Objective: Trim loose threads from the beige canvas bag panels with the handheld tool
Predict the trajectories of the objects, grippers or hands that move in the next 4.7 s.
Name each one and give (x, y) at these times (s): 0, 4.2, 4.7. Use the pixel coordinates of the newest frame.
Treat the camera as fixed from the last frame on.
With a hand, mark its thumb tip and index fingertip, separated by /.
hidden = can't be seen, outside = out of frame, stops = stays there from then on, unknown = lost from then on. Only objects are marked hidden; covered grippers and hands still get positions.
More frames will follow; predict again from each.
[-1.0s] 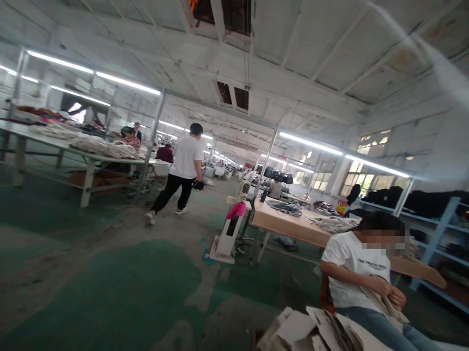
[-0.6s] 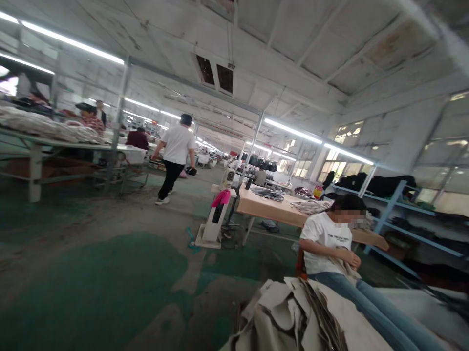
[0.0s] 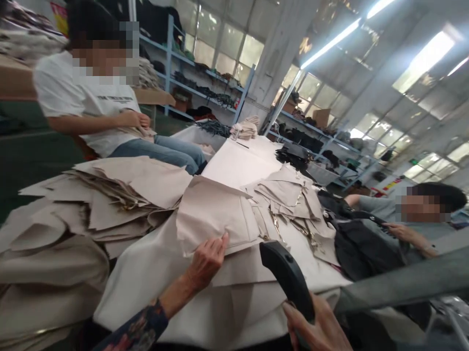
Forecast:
black handheld thread trimmer: hidden (277, 205) (288, 206)
beige canvas bag panel: (218, 222) hidden (237, 232)

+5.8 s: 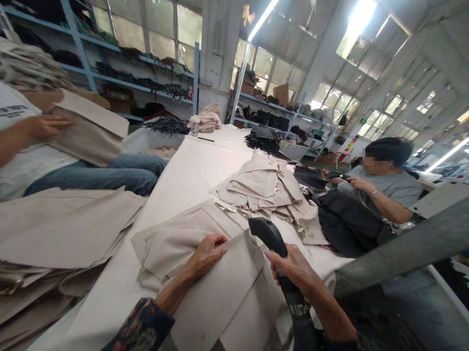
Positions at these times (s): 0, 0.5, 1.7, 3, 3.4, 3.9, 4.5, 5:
black handheld thread trimmer: (273, 239) (278, 238) (275, 318) (266, 293) (284, 309) (279, 316) (305, 322) (306, 323)
beige canvas bag panel: (204, 268) hidden (204, 266) (203, 264) (203, 264) (204, 266) (208, 271) (216, 269)
right hand: (265, 251)/(271, 262) (271, 252)/(276, 261) outside (267, 326)/(277, 337) (283, 342)/outside outside outside outside

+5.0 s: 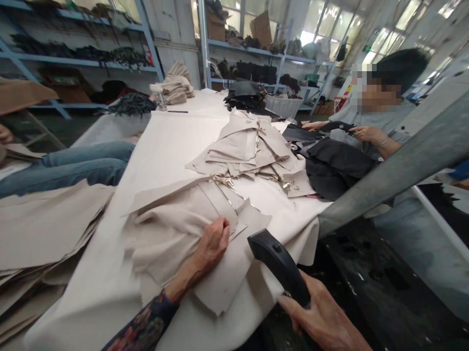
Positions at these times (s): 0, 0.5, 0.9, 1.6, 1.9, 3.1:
black handheld thread trimmer: (279, 264) (288, 270) (292, 274) (293, 274) (292, 273) (240, 245)
beige canvas bag panel: (189, 237) (192, 234) (194, 234) (195, 235) (199, 235) (177, 239)
left hand: (228, 227)/(230, 232) (226, 238)/(232, 239) (230, 233)/(234, 236) (231, 231)/(235, 234) (231, 229)/(230, 235) (214, 220)/(213, 224)
right hand: (279, 295)/(279, 290) (287, 302)/(285, 293) (293, 307)/(289, 294) (294, 307)/(290, 299) (294, 307)/(291, 298) (243, 274)/(253, 276)

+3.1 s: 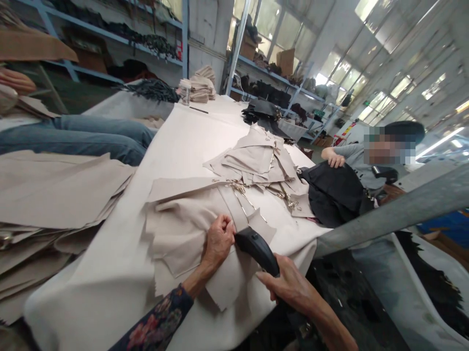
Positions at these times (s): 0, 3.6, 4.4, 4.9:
black handheld thread trimmer: (259, 250) hidden (239, 230) (242, 217)
beige canvas bag panel: (198, 232) (175, 227) (172, 225) (174, 230)
left hand: (234, 222)/(232, 226) (170, 220)/(176, 216) (167, 223)/(176, 221) (181, 228)/(181, 224)

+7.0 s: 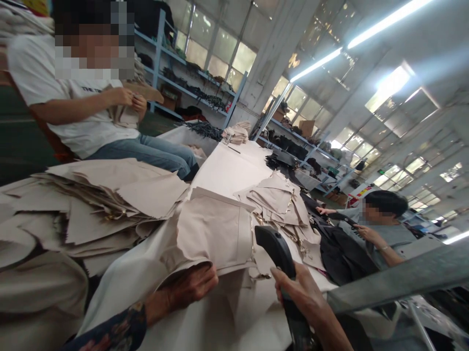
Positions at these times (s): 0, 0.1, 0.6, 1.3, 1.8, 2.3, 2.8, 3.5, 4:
black handheld thread trimmer: (277, 250) (269, 236) (268, 207) (260, 213) (250, 252) (226, 281) (236, 246) outside (228, 315)
beige canvas bag panel: (215, 234) (213, 235) (215, 236) (209, 234) (205, 246) (206, 253) (205, 255) (213, 259) (213, 263)
left hand: (211, 280)/(215, 282) (212, 279)/(216, 281) (213, 282)/(217, 281) (205, 281)/(217, 275) (174, 243)/(178, 243) (183, 239)/(179, 245) (190, 244)/(182, 251) (178, 305)/(184, 297) (182, 313)/(188, 305)
right hand: (271, 267)/(276, 281) (264, 246)/(269, 260) (260, 211)/(263, 221) (254, 222)/(258, 233) (244, 275)/(252, 287) (222, 320)/(228, 311) (228, 274)/(234, 281) outside outside

